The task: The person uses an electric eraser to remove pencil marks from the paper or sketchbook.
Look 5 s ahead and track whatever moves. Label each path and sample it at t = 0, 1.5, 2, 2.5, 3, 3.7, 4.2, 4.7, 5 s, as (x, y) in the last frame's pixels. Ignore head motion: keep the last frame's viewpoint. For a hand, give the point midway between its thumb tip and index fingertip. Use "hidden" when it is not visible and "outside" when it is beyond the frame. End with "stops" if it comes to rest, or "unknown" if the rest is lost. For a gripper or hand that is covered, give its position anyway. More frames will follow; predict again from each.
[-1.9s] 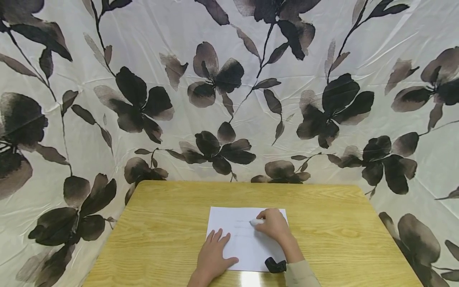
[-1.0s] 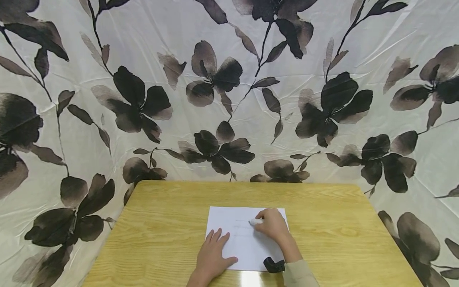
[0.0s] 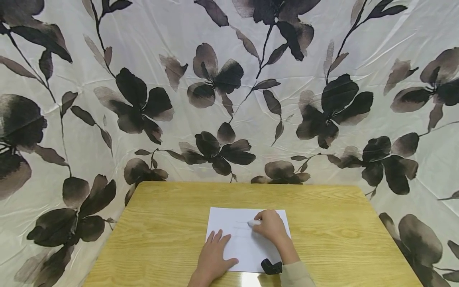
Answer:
white electric eraser: (256, 223) (254, 222) (256, 223) (254, 222) (252, 221) (252, 222) (255, 220) (263, 217) (268, 219)
right hand: (249, 222) (247, 222) (248, 223) (245, 222) (245, 222) (245, 222) (246, 219) (256, 216) (260, 217)

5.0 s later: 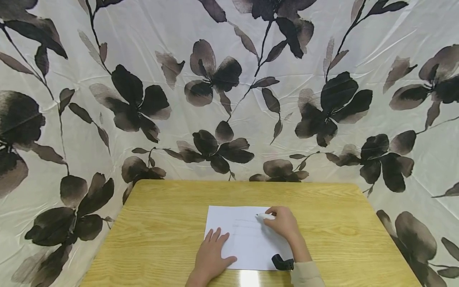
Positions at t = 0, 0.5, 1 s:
white electric eraser: (266, 217) (298, 214) (326, 223)
right hand: (258, 216) (289, 212) (315, 221)

